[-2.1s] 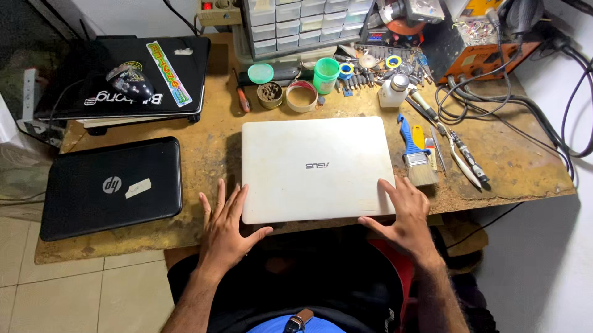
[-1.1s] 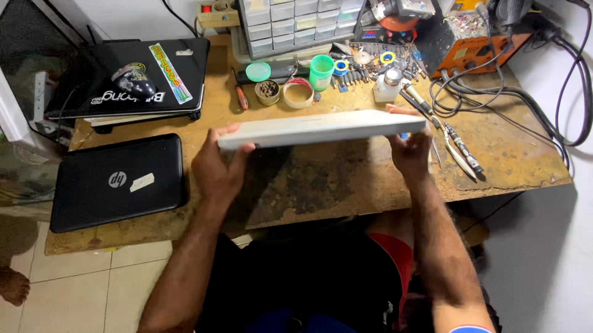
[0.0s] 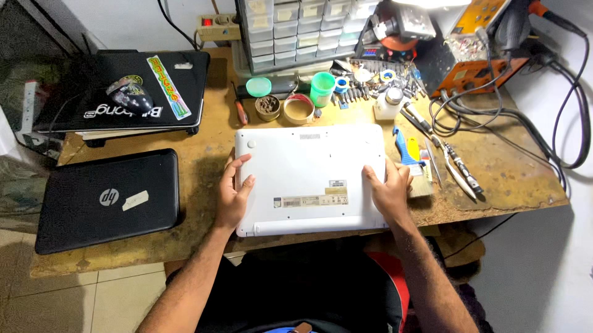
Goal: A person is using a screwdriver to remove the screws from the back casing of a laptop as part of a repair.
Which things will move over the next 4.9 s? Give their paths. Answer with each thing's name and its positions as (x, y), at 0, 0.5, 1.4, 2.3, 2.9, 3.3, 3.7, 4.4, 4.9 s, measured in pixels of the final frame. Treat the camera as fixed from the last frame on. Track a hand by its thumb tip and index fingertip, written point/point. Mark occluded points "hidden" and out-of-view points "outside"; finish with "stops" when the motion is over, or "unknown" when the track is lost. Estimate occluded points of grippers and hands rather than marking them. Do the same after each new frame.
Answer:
black and silver precision screwdriver: (463, 169) (463, 169) (463, 169) (458, 153) (471, 144) (449, 147) hidden hidden hidden
gray-handled screwdriver: (419, 119) (419, 119) (419, 119) (419, 119) (420, 122) (411, 154) (392, 185) (393, 170) (391, 164)
black tweezers: (413, 124) (413, 124) (413, 124) (413, 124) (413, 124) (413, 124) (413, 124) (408, 120) (412, 143)
white toothbrush: (458, 175) (458, 175) (458, 175) (458, 175) (458, 175) (458, 175) (458, 175) (442, 169) (431, 165)
left hand: (254, 180)/(249, 159) (255, 179)/(255, 160) (265, 199)/(262, 181) (266, 195)/(263, 180) (275, 184)/(269, 167) (406, 165)/(413, 152) (404, 157)/(405, 131) (402, 151)/(396, 138) (300, 169)/(298, 163)
right hand: (364, 170)/(383, 160) (360, 174)/(382, 157) (387, 166)/(387, 156) (451, 146)/(451, 146) (454, 138)/(451, 150) (427, 144)/(428, 156) (449, 159)/(452, 156) (413, 131)/(417, 128) (425, 153)/(425, 156)

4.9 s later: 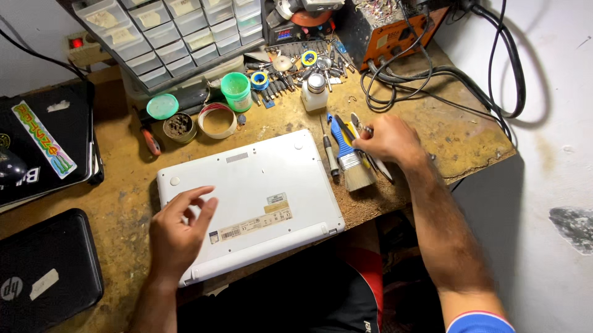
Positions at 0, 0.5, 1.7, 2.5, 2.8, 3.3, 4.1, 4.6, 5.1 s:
black and silver precision screwdriver: hidden (374, 118) (292, 111) (244, 217) (210, 238) (207, 236) (231, 248) (229, 232) (231, 226)
left hand: (217, 203)/(216, 193) (172, 230)/(170, 221) (162, 222)/(163, 218) (122, 243)/(142, 232) (191, 240)/(195, 230) (210, 220)/(215, 216) (212, 219)/(220, 218) (198, 218)/(205, 212) (210, 222)/(212, 212)
right hand: (360, 139)/(363, 140) (367, 121)/(366, 115) (285, 121)/(284, 114) (261, 222)/(251, 199) (230, 240)/(222, 218) (218, 220)/(219, 217) (218, 218)/(213, 217) (243, 235)/(237, 218) (245, 223)/(241, 211)

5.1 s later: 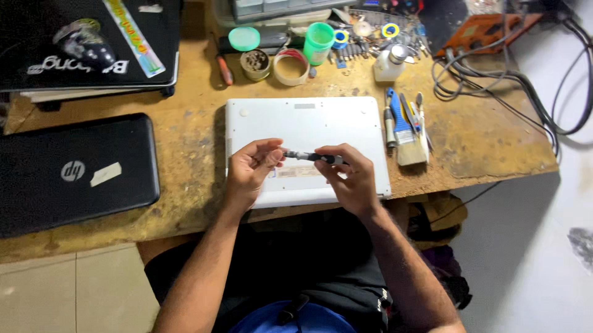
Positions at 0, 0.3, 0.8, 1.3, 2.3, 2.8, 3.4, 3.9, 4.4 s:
black and silver precision screwdriver: (315, 157) (307, 159) (310, 160) (310, 158) (290, 151) (286, 151) (306, 153) (377, 165) (365, 176)
black tweezers: (408, 113) (408, 113) (434, 107) (430, 109) stops
red-handled screwdriver: (224, 70) (224, 70) (224, 70) (224, 70) (300, 77) (442, 130) (438, 134) stops
left hand: (283, 154)/(283, 146) (276, 151)/(273, 140) (277, 149)/(274, 138) (276, 146)/(274, 137) (259, 138)/(263, 132) (250, 137)/(251, 130) (268, 138)/(267, 130) (339, 166)/(343, 142) (339, 174)/(353, 159)
right hand: (318, 162)/(318, 150) (376, 131)/(379, 120) (443, 116)/(445, 109) (372, 121)/(381, 108) (305, 103)/(303, 89) (444, 138)/(451, 124) (388, 134)/(393, 117) (385, 165)/(382, 159) (378, 172)/(379, 172)

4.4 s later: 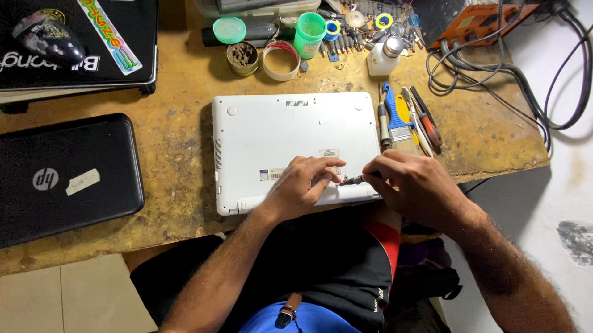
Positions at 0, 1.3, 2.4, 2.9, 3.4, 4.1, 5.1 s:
black and silver precision screwdriver: (359, 179) hidden (353, 180) (358, 179) (361, 175) (410, 175) (404, 185)
left hand: (332, 176)/(346, 160) (361, 183)/(355, 181) (338, 194)/(343, 181) (339, 190)/(340, 185) (337, 189)/(339, 185) (338, 175)/(333, 178) (179, 162)/(178, 164)
right hand: (373, 175)/(374, 175) (362, 173)/(348, 159) (364, 181)/(357, 174) (364, 179)/(355, 173) (352, 190)/(354, 166) (412, 174)/(417, 174) (407, 186)/(424, 182)

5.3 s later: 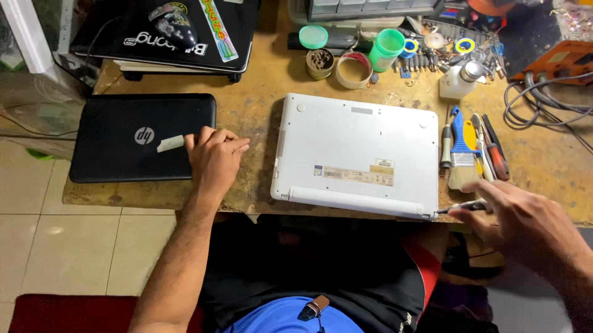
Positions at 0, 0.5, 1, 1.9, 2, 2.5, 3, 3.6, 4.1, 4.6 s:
black and silver precision screwdriver: (469, 206) (460, 210) (456, 211) (464, 212) (471, 211) (471, 213) (471, 211) (474, 210) (392, 179) (353, 182)
left hand: (245, 148)/(246, 141) (311, 155)/(317, 146) (429, 205)/(437, 201) (428, 208)/(434, 204) (431, 209)/(435, 206) (435, 220)/(436, 212) (437, 218)/(437, 213) (439, 214)/(432, 210) (357, 181)/(360, 178) (240, 153)/(240, 150)
right hand: (457, 224)/(461, 196) (458, 224)/(478, 201) (468, 207)/(479, 206) (465, 216)/(477, 208) (485, 213)/(465, 207) (479, 219)/(471, 205) (479, 219)/(470, 208) (488, 224)/(479, 217) (405, 176)/(407, 173) (360, 181)/(362, 184)

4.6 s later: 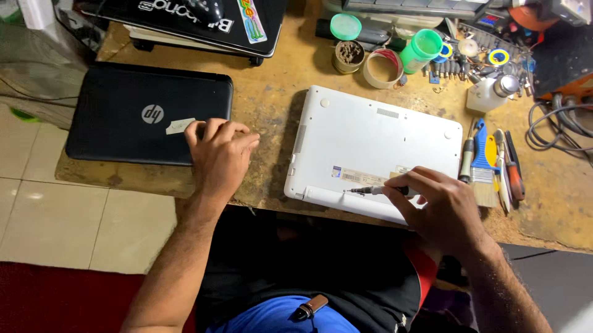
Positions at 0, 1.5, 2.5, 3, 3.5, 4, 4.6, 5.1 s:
black and silver precision screwdriver: (380, 191) (376, 176) hidden hidden hidden hidden (361, 191) (364, 188)
left hand: (257, 144)/(258, 141) (361, 188)/(365, 177) (357, 197)/(363, 183) (367, 197)/(362, 193) (363, 194)/(352, 184) (374, 198)/(355, 185) (351, 204)/(345, 181) (341, 201)/(341, 192)
right hand: (387, 190)/(389, 193) (367, 179)/(369, 179) (355, 183)/(374, 199) (364, 192)/(355, 186) (366, 192)/(362, 179) (364, 201)/(360, 184) (375, 190)/(357, 185) (372, 196)/(361, 181)

